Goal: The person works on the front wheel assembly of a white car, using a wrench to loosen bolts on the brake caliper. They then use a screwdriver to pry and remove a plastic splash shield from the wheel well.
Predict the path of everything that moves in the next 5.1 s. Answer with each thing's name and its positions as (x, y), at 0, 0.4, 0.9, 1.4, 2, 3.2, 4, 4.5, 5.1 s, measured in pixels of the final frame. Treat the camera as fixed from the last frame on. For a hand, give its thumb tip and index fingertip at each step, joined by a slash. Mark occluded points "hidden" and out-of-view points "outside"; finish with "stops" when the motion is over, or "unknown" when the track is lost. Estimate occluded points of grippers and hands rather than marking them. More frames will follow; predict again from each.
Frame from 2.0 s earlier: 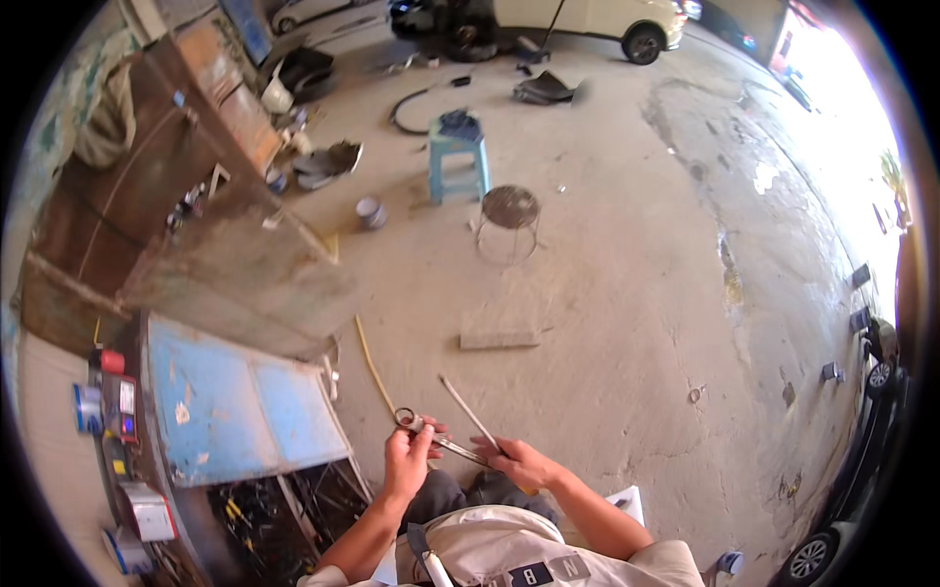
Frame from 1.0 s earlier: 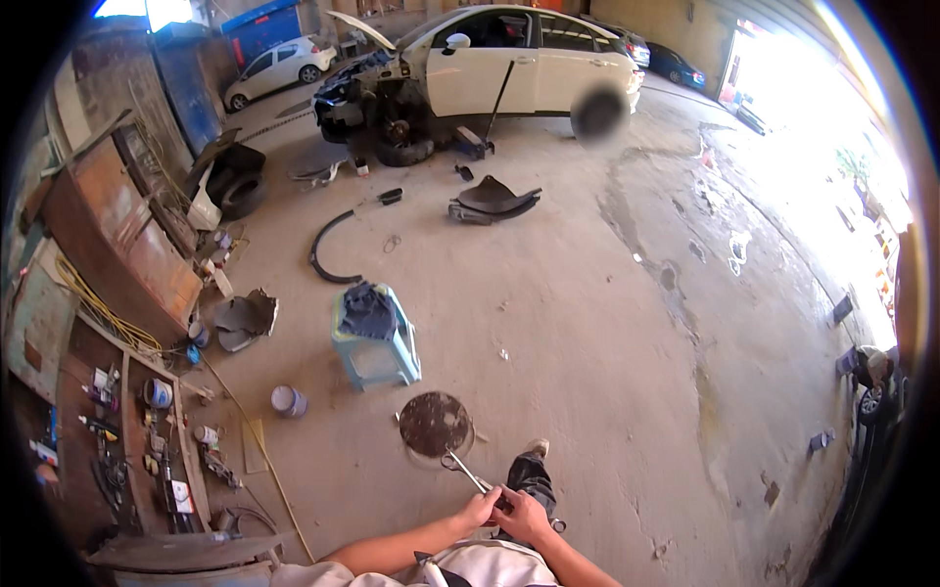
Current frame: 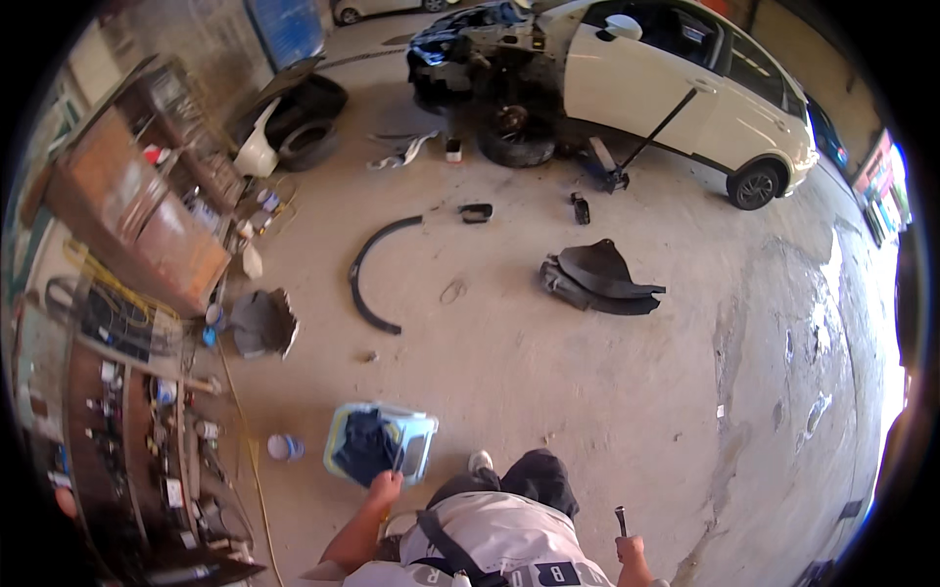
double-ended ring wrench: (624, 536) (621, 393) (594, 227) (569, 167) (546, 119) (545, 125) (549, 141) (550, 135) (552, 126)
long yellow-handled screwdriver: (397, 467) (426, 339) (481, 249) (494, 179) (460, 150) (491, 174) stops
rusty brake disc and caliper assembly: (510, 120) (510, 120) (510, 120) (510, 120) (510, 120) (525, 109) (527, 122) stops
left hand: (400, 472)/(397, 479) (431, 343)/(422, 354) (504, 236)/(499, 241) (497, 170)/(494, 179) (465, 151)/(465, 156) (519, 109)/(520, 104) (524, 125)/(523, 115) stops
right hand: (618, 542)/(618, 548) (617, 398)/(623, 412) (584, 230)/(597, 242) (563, 167)/(574, 175) (546, 119)/(547, 123) (546, 125)/(544, 124) (547, 139)/(544, 147) (547, 134)/(549, 140) (549, 127)/(551, 128)

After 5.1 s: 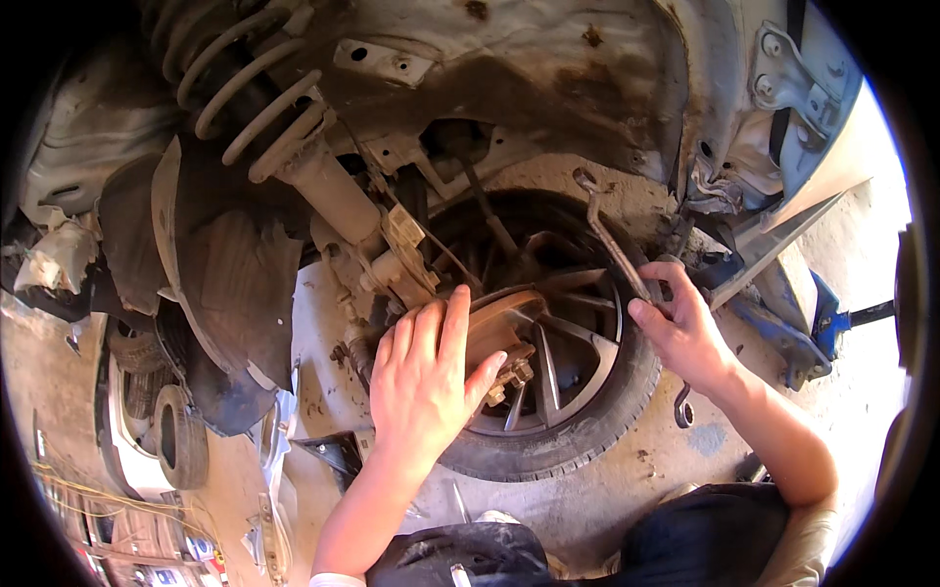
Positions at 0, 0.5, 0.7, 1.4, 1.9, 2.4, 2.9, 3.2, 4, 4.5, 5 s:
double-ended ring wrench: (640, 291) (584, 322) (586, 326) (589, 310) (587, 315) (600, 324) (600, 325) (607, 317) (607, 310) (579, 331) (601, 299)
rusty brake disc and caliper assembly: (477, 335) (482, 337) (480, 338) (476, 330) (473, 334) (477, 327) (463, 332) (462, 329) (461, 330) (449, 337) (442, 349)
left hand: (493, 355)/(463, 288) (488, 355)/(461, 293) (487, 356)/(460, 292) (484, 358)/(460, 295) (486, 359)/(460, 297) (483, 342)/(452, 295) (515, 304)/(483, 290) (516, 300)/(486, 287) (517, 297)/(487, 290) (496, 310)/(470, 291) (429, 360)/(404, 314)
right hand: (632, 305)/(635, 301) (589, 324)/(585, 346) (589, 326)/(586, 341) (594, 311)/(595, 334) (584, 317)/(589, 332) (629, 356)/(623, 314) (636, 366)/(628, 330) (647, 350)/(636, 320) (649, 343)/(637, 316) (611, 375)/(614, 356) (620, 357)/(635, 352)

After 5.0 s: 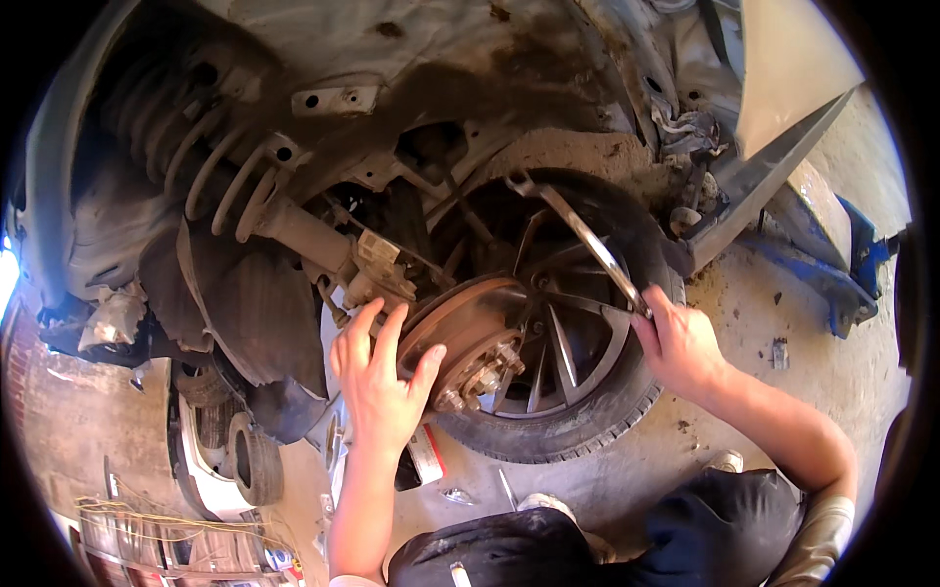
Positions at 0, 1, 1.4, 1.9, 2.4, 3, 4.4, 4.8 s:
double-ended ring wrench: (608, 263) (608, 281) (608, 283) (608, 281) (607, 278) (609, 276) stops
rusty brake disc and caliper assembly: (461, 338) (464, 345) (465, 350) (463, 350) (459, 344) (451, 341) (444, 342) (440, 344)
left hand: (432, 350)/(401, 312) (409, 375)/(381, 354) (403, 381)/(379, 364) (403, 381)/(382, 360) (402, 374)/(382, 354) (411, 364)/(389, 345) (407, 362)/(385, 341) (414, 359)/(392, 336)
right hand: (638, 322)/(654, 314) (656, 327)/(639, 281) (653, 330)/(634, 300) (650, 331)/(634, 298) (647, 331)/(634, 294) stops

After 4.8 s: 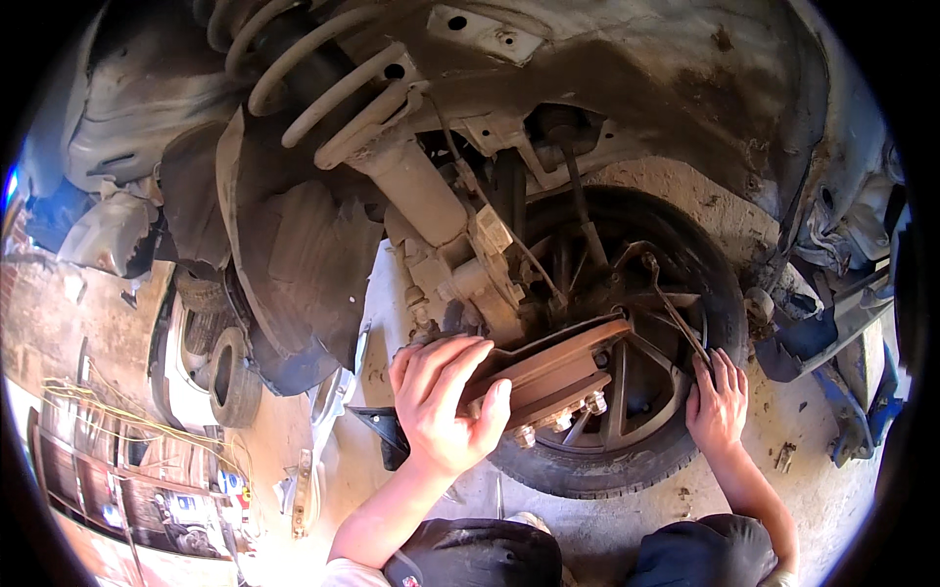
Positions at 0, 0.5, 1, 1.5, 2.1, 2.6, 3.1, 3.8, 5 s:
rusty brake disc and caliper assembly: (538, 374) (535, 377) (535, 373) (531, 354) (525, 348) (533, 356) (551, 362) (540, 359) (519, 354)
left hand: (500, 381)/(484, 348) (502, 375)/(484, 344) (491, 376)/(476, 343) (367, 337)/(380, 315) (392, 325)/(443, 311) (403, 336)/(447, 321) (418, 347)/(456, 332) (409, 338)/(446, 328) (379, 330)/(391, 310)

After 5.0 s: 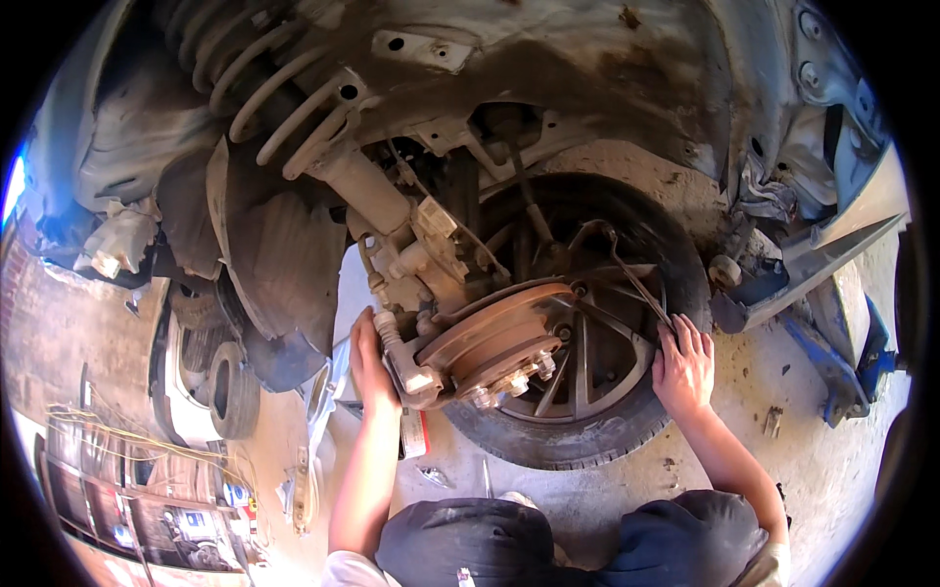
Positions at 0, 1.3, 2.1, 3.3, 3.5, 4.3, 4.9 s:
lit cigarette: hidden hidden hidden hidden hidden (614, 233) (539, 372)
left hand: (362, 326)/(372, 309) (438, 361)/(389, 326) (432, 359)/(387, 325) (385, 312)/(370, 270) (400, 305)/(383, 268) (393, 298)/(383, 270) (398, 292)/(385, 267)
right hand: (664, 355)/(666, 323) (662, 357)/(667, 323) (661, 356)/(664, 322) outside outside (614, 256)/(577, 215) (564, 412)/(501, 388)

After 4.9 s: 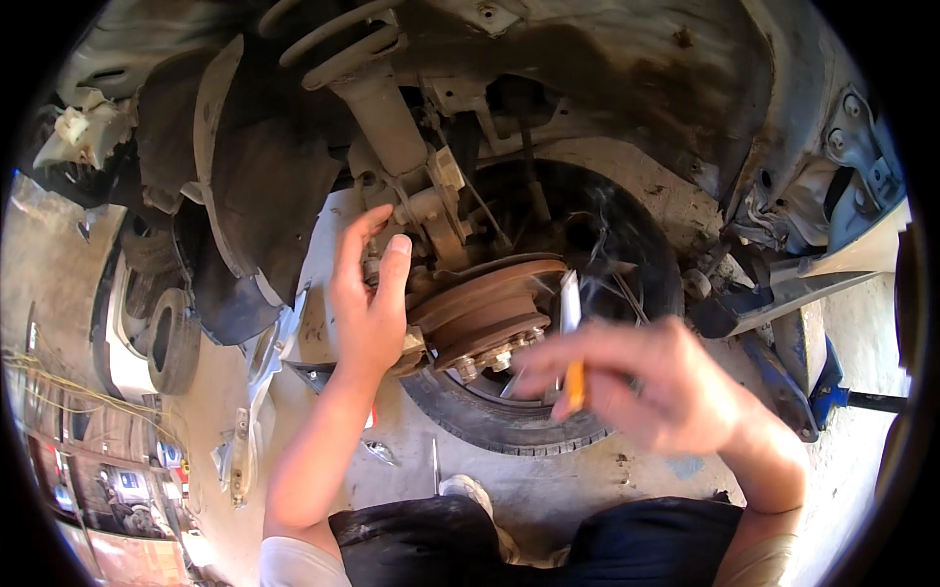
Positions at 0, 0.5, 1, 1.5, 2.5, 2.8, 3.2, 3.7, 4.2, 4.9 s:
rusty brake disc and caliper assembly: (482, 311) (481, 310) (485, 307) (482, 308) (481, 309) (478, 303) (481, 306) (492, 320) (504, 328) (504, 328)
lit cigarette: (571, 340) (465, 564) (453, 576) hidden hidden hidden hidden hidden hidden hidden
left hand: (402, 241)/(388, 213) (396, 236)/(387, 209) (386, 234)/(383, 205) (390, 233)/(386, 204) (398, 287)/(392, 251) (316, 231)/(319, 200) (338, 201)/(370, 201) (352, 223)/(373, 223) (368, 238)/(379, 237) (409, 224)/(425, 229)
right hand: (588, 385)/(532, 354) outside outside (557, 298)/(539, 239) (535, 288)/(530, 241) (555, 326)/(566, 248) (577, 387)/(576, 331) (588, 383)/(585, 333) (595, 382)/(595, 339) (598, 384)/(597, 348)

